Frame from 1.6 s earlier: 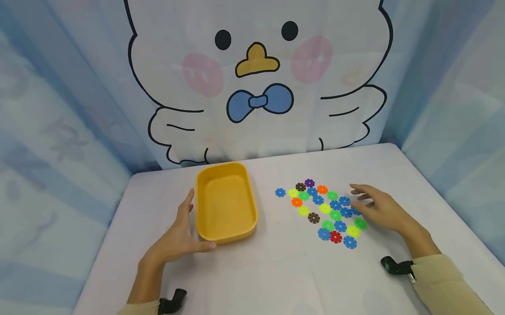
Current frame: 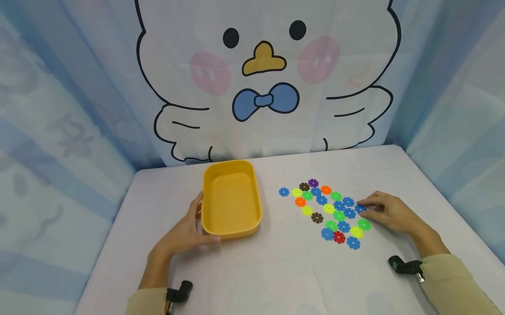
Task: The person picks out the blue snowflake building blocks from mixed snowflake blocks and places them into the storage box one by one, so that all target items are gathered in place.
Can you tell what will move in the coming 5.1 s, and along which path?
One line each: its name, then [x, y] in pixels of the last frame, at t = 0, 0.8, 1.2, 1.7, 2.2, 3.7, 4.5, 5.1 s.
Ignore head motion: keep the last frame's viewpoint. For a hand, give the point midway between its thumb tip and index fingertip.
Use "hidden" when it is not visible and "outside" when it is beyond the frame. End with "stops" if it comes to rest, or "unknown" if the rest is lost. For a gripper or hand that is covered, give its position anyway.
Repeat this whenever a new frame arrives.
blue snowflake block: [360, 209] [362, 208] [363, 208] [361, 202] [346, 182] [290, 166] [260, 165] [243, 169]
right hand: [360, 208] [359, 208] [359, 209] [357, 203] [345, 185] [289, 168] [259, 168] [242, 172]

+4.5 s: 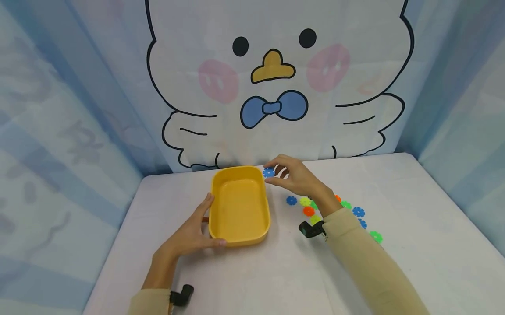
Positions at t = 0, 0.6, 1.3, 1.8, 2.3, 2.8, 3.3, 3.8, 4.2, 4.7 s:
blue snowflake block: [268, 172] [252, 177] [234, 180] [227, 175] [222, 178] [224, 185] [226, 188] [225, 191] stops
right hand: [267, 176] [250, 179] [233, 183] [227, 178] [222, 181] [224, 188] [225, 189] [225, 190] [227, 190] [222, 185]

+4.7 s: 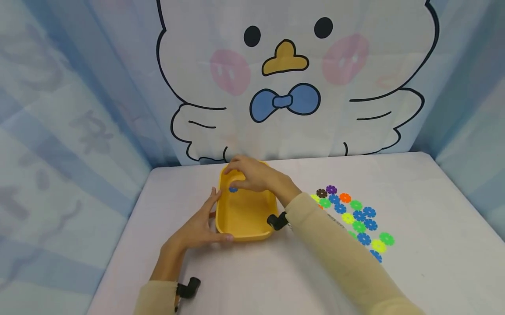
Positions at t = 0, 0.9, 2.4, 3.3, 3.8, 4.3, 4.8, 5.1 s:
right hand: [230, 181] [270, 177] [342, 195] [375, 203] [371, 211] stops

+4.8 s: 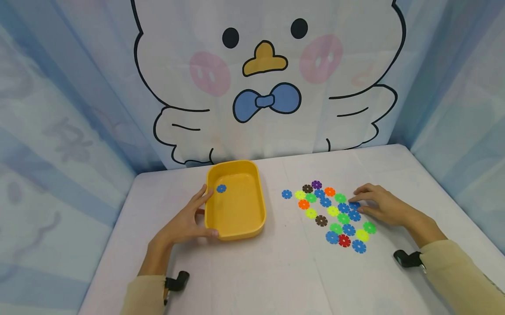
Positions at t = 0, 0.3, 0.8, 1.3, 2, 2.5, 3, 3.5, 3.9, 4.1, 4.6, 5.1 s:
blue snowflake block: [354, 205] [355, 205] [358, 206] [362, 207] [364, 206] [357, 192] [340, 191] [317, 187] [304, 182] [297, 179] [280, 177] [263, 175]
right hand: [353, 207] [354, 207] [356, 207] [357, 210] [359, 208] [353, 194] [338, 194] [315, 191] [302, 185] [295, 182] [277, 180] [262, 179]

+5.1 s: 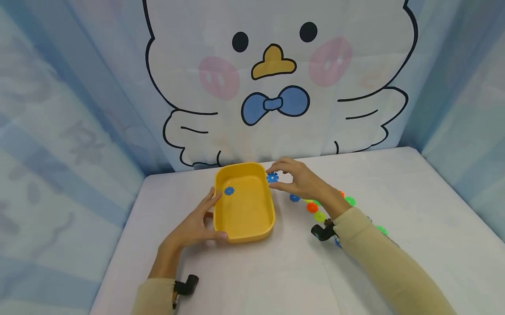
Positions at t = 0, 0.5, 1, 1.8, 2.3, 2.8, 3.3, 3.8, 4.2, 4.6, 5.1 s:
blue snowflake block: [272, 178] [259, 177] [246, 177] [234, 180] [230, 180] [229, 188] [229, 193] [231, 198] stops
right hand: [270, 181] [257, 181] [243, 180] [233, 183] [228, 182] [228, 192] [228, 197] [229, 199] [228, 199] [232, 194] [232, 192]

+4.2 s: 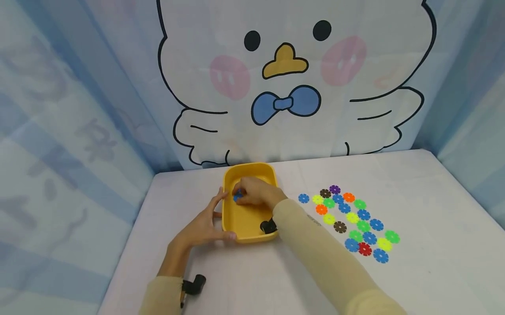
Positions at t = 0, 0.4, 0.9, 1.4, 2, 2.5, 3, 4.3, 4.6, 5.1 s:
right hand: [236, 199] [241, 194] [241, 192] [262, 193] [304, 186] [337, 191] [359, 203] [375, 223] stops

